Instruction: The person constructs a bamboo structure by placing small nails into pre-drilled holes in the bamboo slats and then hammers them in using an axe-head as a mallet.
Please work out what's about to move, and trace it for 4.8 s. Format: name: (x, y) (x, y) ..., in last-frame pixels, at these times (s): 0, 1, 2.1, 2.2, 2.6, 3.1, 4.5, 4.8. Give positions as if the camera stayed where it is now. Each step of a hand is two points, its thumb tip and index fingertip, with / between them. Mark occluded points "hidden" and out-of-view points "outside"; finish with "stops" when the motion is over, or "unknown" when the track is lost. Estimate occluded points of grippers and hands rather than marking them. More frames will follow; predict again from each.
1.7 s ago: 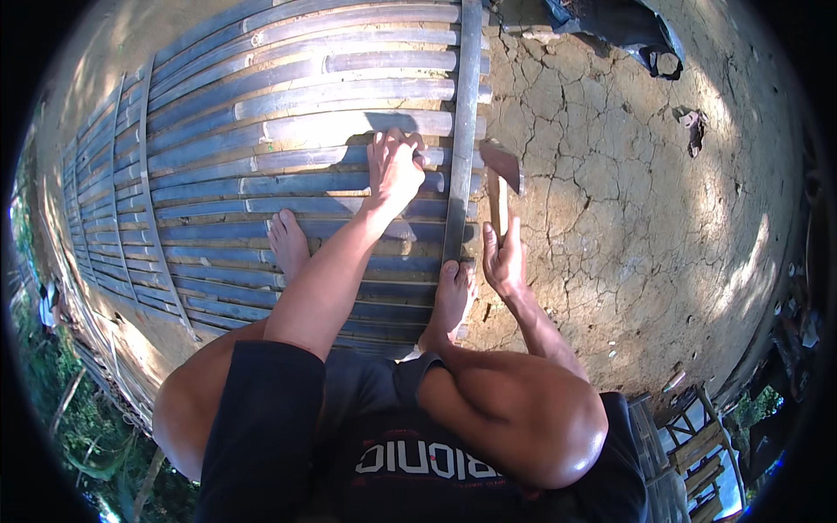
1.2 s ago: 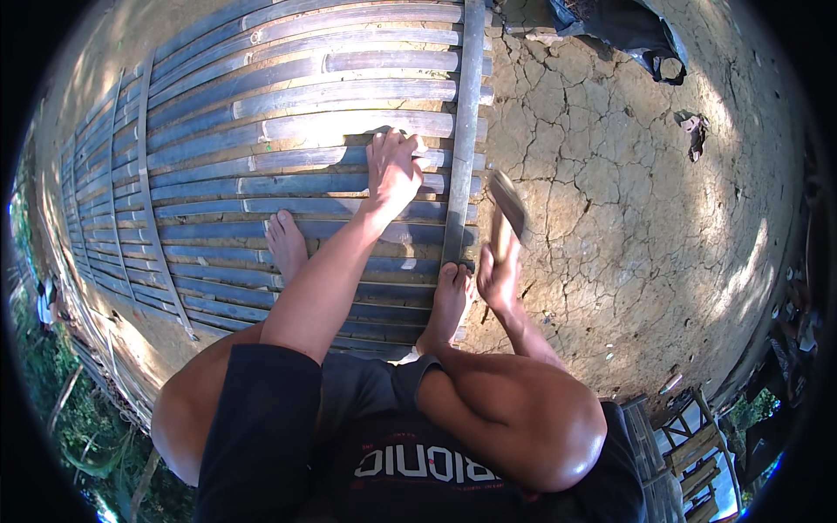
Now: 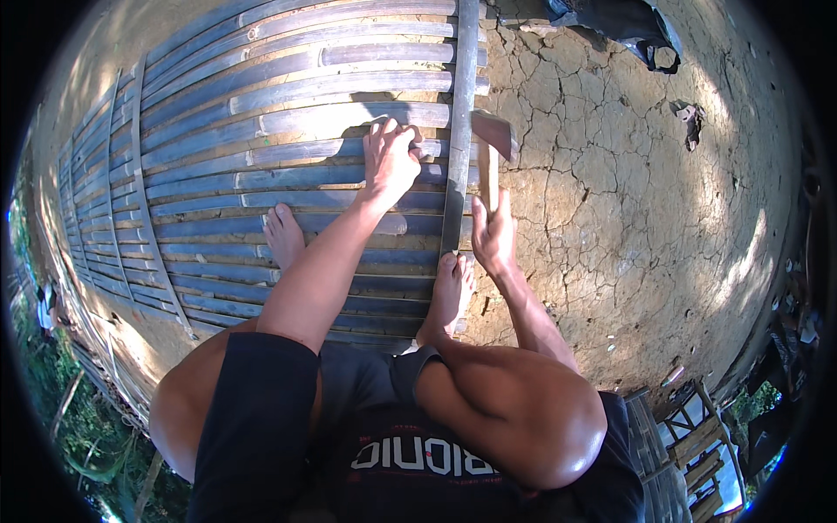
small axe with wooden handle: (490, 162) (498, 153) (478, 186) (490, 174) (513, 204) (496, 181) (578, 227) (587, 225)
left hand: (419, 151)/(417, 140) (418, 151)/(417, 140) (422, 150)/(417, 134) (420, 148)/(414, 131) (420, 147)/(410, 125) (411, 149)/(403, 126) (415, 152)/(413, 132) (403, 165)/(400, 139)
right hand: (478, 213)/(491, 197) (480, 199)/(489, 192) (483, 215)/(493, 208) (484, 210)/(492, 209) (486, 215)/(493, 208) (477, 209)/(486, 207) (567, 241)/(587, 236) (601, 108)/(603, 101)

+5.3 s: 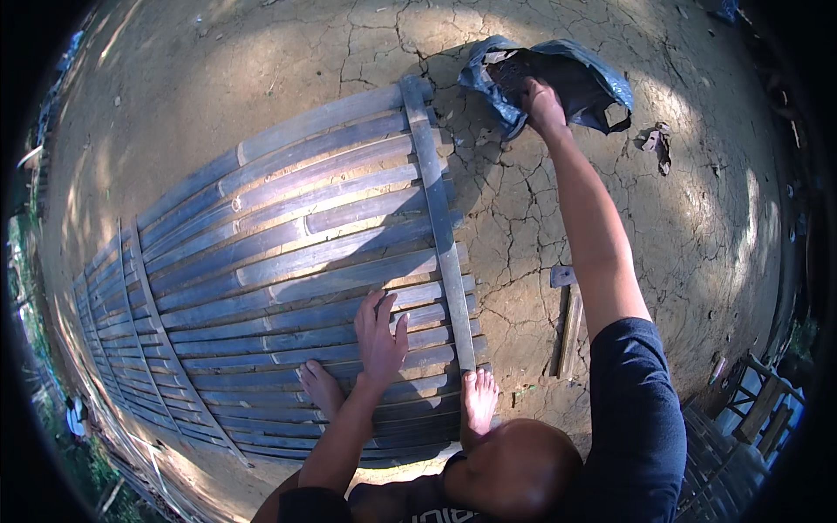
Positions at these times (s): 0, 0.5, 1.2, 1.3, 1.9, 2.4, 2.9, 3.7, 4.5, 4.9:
small metal nail: hidden (535, 77) (472, 283) (495, 238) hidden hidden hidden hidden hidden hidden
small metal nail: hidden hidden hidden hidden hidden (537, 129) (487, 348) (451, 295) (448, 298) (454, 302)
left hand: (403, 320)/(393, 298) (395, 306)/(386, 289) (465, 299)/(465, 285) (459, 306)/(458, 294) (401, 314)/(401, 306) (419, 299)/(418, 286) (483, 344)/(479, 335) (450, 300)/(447, 294) stops
right hand: (522, 95)/(523, 88) (534, 76)/(542, 75) (489, 282)/(482, 284) (510, 241)/(502, 245) (505, 79)/(508, 78) (539, 128)/(529, 135) (489, 347)/(482, 356) (567, 316)/(573, 308) (554, 326)/(560, 319) (555, 326)/(560, 318)

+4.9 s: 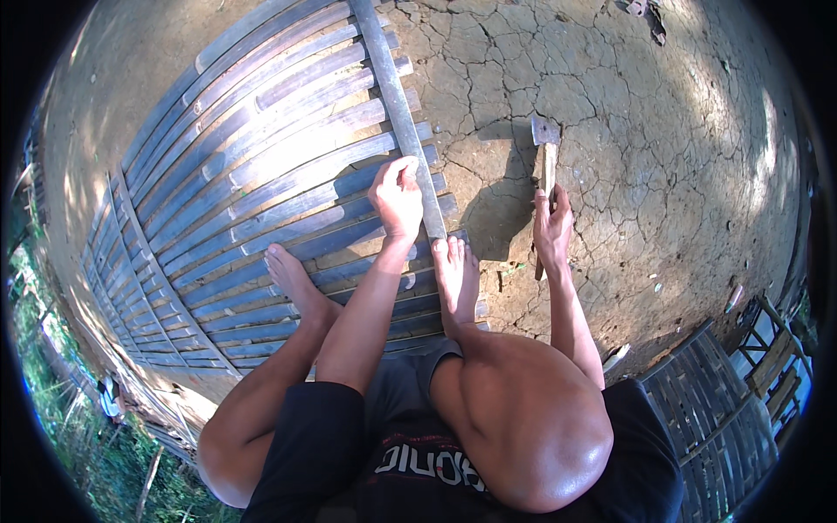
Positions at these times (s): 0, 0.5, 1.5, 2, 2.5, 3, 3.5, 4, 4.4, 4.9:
small axe with wooden handle: (548, 162) (449, 182) (461, 184) (447, 180) (458, 196) (451, 170) (486, 177) (454, 171) (444, 167) (473, 172)
left hand: (410, 163)/(409, 158) (412, 167)/(412, 160) (389, 175)/(385, 164) stops
right hand: (540, 190)/(548, 185) (469, 212)/(474, 198) (482, 209)/(491, 199) (490, 194)/(487, 169) (480, 210)/(484, 189) (486, 189)/(489, 171) (485, 194)/(488, 178) (485, 196)/(491, 179) (471, 192)/(483, 180) (480, 188)/(483, 181)

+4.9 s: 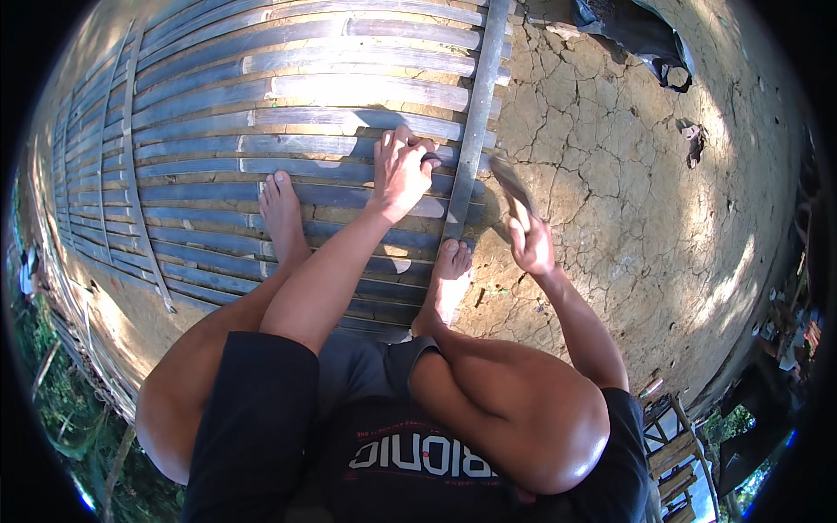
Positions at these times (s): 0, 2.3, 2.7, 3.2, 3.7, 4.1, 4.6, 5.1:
small axe with wooden handle: (514, 196) (575, 220) (591, 194) stops
left hand: (431, 161)/(432, 148) (427, 156)/(436, 131) (410, 169)/(419, 141) (412, 185)/(420, 153) (414, 171)/(420, 149) stops
right hand: (512, 213)/(513, 207) (555, 239)/(566, 245) (623, 106)/(625, 100) (592, 23)/(593, 25) (596, 29)/(594, 25) (586, 18)/(586, 9) (587, 7)/(586, 3) (598, 10)/(593, 11)

